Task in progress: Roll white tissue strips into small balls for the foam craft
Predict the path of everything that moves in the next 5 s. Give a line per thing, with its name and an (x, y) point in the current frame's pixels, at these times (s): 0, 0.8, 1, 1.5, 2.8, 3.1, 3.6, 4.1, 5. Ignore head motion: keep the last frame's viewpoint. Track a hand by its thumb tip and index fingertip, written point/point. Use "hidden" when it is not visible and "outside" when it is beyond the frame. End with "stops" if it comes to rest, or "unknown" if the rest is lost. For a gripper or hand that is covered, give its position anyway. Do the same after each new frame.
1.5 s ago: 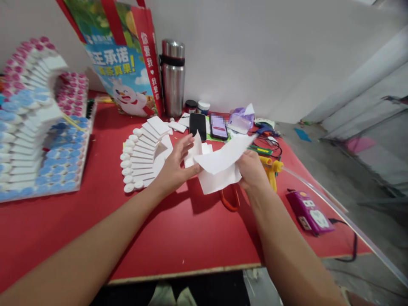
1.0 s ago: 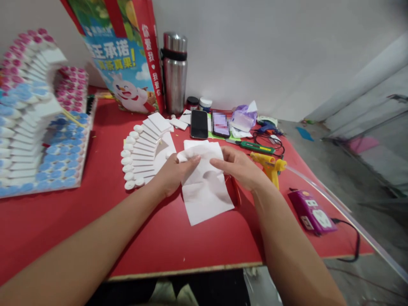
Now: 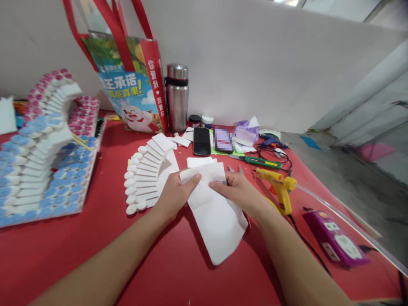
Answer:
white tissue sheet: (214, 211) (219, 210) (217, 216) (223, 212) (215, 193) (213, 192) (222, 195) (220, 194) (226, 222)
left hand: (205, 173)/(206, 171) (206, 175)/(204, 183) (209, 177)/(205, 185) (207, 177)/(205, 178) (188, 172)/(193, 170) (203, 179)/(196, 163) (200, 175)/(201, 170) (193, 170)/(192, 173) (210, 186)/(210, 185)
right hand: (207, 186)/(209, 187) (210, 184)/(210, 180) (210, 184)/(206, 177) (216, 186)/(208, 182) (229, 177)/(223, 175) (218, 184)/(220, 170) (224, 183)/(222, 173) (232, 186)/(223, 180) (212, 200)/(197, 182)

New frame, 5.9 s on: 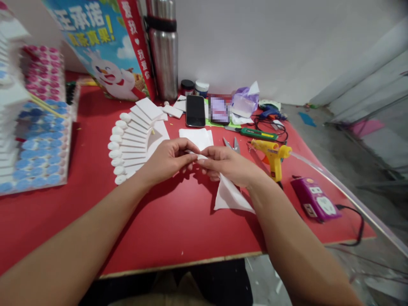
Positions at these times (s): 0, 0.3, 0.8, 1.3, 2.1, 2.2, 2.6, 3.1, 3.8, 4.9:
white tissue sheet: (228, 195) (229, 192) (237, 188) (226, 186) (211, 168) (211, 170) (211, 171) (213, 163) (207, 157) (221, 183)
left hand: (201, 155)/(199, 154) (203, 157)/(201, 158) (197, 154)/(200, 159) (195, 143)/(199, 153) (198, 153)/(195, 162) (200, 155)/(200, 165) (196, 154)/(199, 165) (200, 162)/(197, 171) (192, 151)/(199, 166) (198, 154)/(195, 162)
right hand: (193, 161)/(200, 163) (195, 159)/(206, 165) (202, 156)/(207, 158) (203, 154)/(206, 159) (201, 155)/(201, 157) (202, 156)/(201, 159) (204, 157)/(199, 159) (203, 161)/(202, 164) (204, 157)/(202, 159) (202, 155)/(203, 160)

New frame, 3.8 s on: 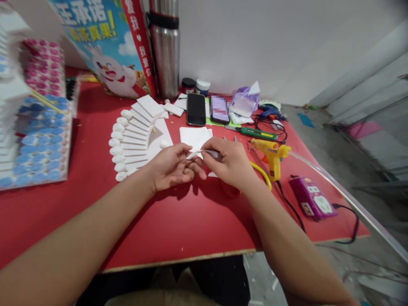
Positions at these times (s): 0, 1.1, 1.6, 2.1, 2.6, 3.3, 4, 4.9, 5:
white tissue sheet: (208, 155) (222, 181) (214, 184) (215, 185) (214, 183) (216, 178) (217, 182) stops
left hand: (193, 149)/(200, 163) (199, 153)/(195, 160) (196, 154)/(193, 159) (202, 154)/(209, 146) (202, 149)/(209, 149) (200, 146)/(202, 149) (199, 146)/(203, 149) (200, 149)/(203, 153) (198, 149)/(201, 154)
right hand: (205, 155)/(203, 157) (203, 153)/(204, 158) (198, 151)/(201, 157) (203, 150)/(207, 152) (201, 149)/(202, 153) (204, 142)/(199, 148) (203, 147)/(198, 150) (198, 150)/(206, 151) (198, 150)/(206, 152)

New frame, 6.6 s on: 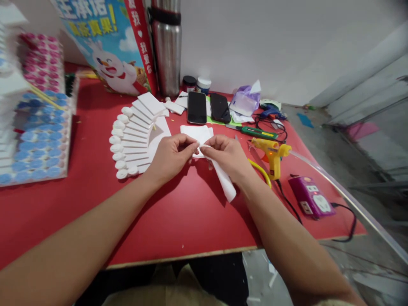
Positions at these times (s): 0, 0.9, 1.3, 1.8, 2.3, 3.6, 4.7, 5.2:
white tissue sheet: (222, 176) (226, 177) (223, 166) (228, 174) (221, 167) (223, 166) (224, 168) (217, 167)
left hand: (201, 145)/(199, 151) (207, 146)/(206, 146) (202, 143)/(203, 144) (203, 147)/(206, 148) (203, 144)/(203, 144) (209, 145)/(208, 149) (205, 145)/(204, 148) (205, 146)/(204, 148)
right hand: (200, 148)/(205, 151) (203, 147)/(207, 149) (210, 130)/(206, 145) (206, 139)/(204, 152) (199, 145)/(208, 149) (200, 145)/(209, 151) (200, 147)/(200, 145) (199, 150)/(199, 149)

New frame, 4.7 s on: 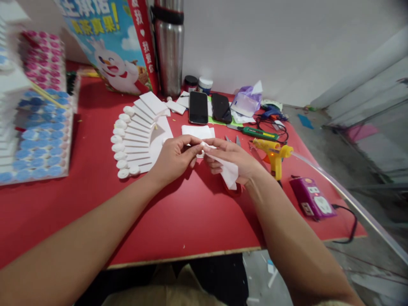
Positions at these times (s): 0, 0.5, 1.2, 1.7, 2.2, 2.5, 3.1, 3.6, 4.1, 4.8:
white tissue sheet: (226, 168) (219, 168) (227, 163) (219, 166) (216, 168) (221, 169) (212, 168) (216, 153) (215, 170) (206, 148)
right hand: (202, 148)/(202, 145) (201, 150)/(200, 150) (207, 136)/(206, 150) (201, 146)/(208, 149) (205, 147)/(208, 152) (207, 148)/(212, 153) (200, 165)/(200, 144) (214, 149)/(207, 143) (203, 147)/(202, 149) (202, 146)/(210, 156)

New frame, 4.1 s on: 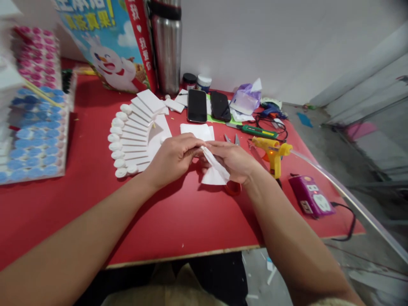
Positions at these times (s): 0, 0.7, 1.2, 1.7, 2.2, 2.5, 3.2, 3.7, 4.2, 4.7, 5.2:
white tissue sheet: (214, 168) (205, 146) (201, 150) (201, 151) (215, 156) (219, 159) (203, 147) (204, 145) (202, 144) (218, 161) (213, 156)
left hand: (202, 149)/(211, 151) (203, 143)/(202, 145) (202, 150)/(201, 152) (205, 155)/(201, 156) (200, 142)/(203, 142) (203, 143)/(203, 146) (208, 151)/(199, 150) (209, 146)/(203, 147) (205, 144)/(207, 148) (203, 142)/(206, 145) (205, 141)/(204, 145)
right hand: (202, 145)/(200, 148) (200, 144)/(208, 154) (204, 150)/(203, 157) (202, 151)/(204, 160) (208, 132)/(204, 149) (202, 144)/(204, 147) (201, 150)/(206, 155) (204, 146)/(208, 153) (200, 146)/(204, 153) (208, 139)/(201, 149) (203, 141)/(199, 143)

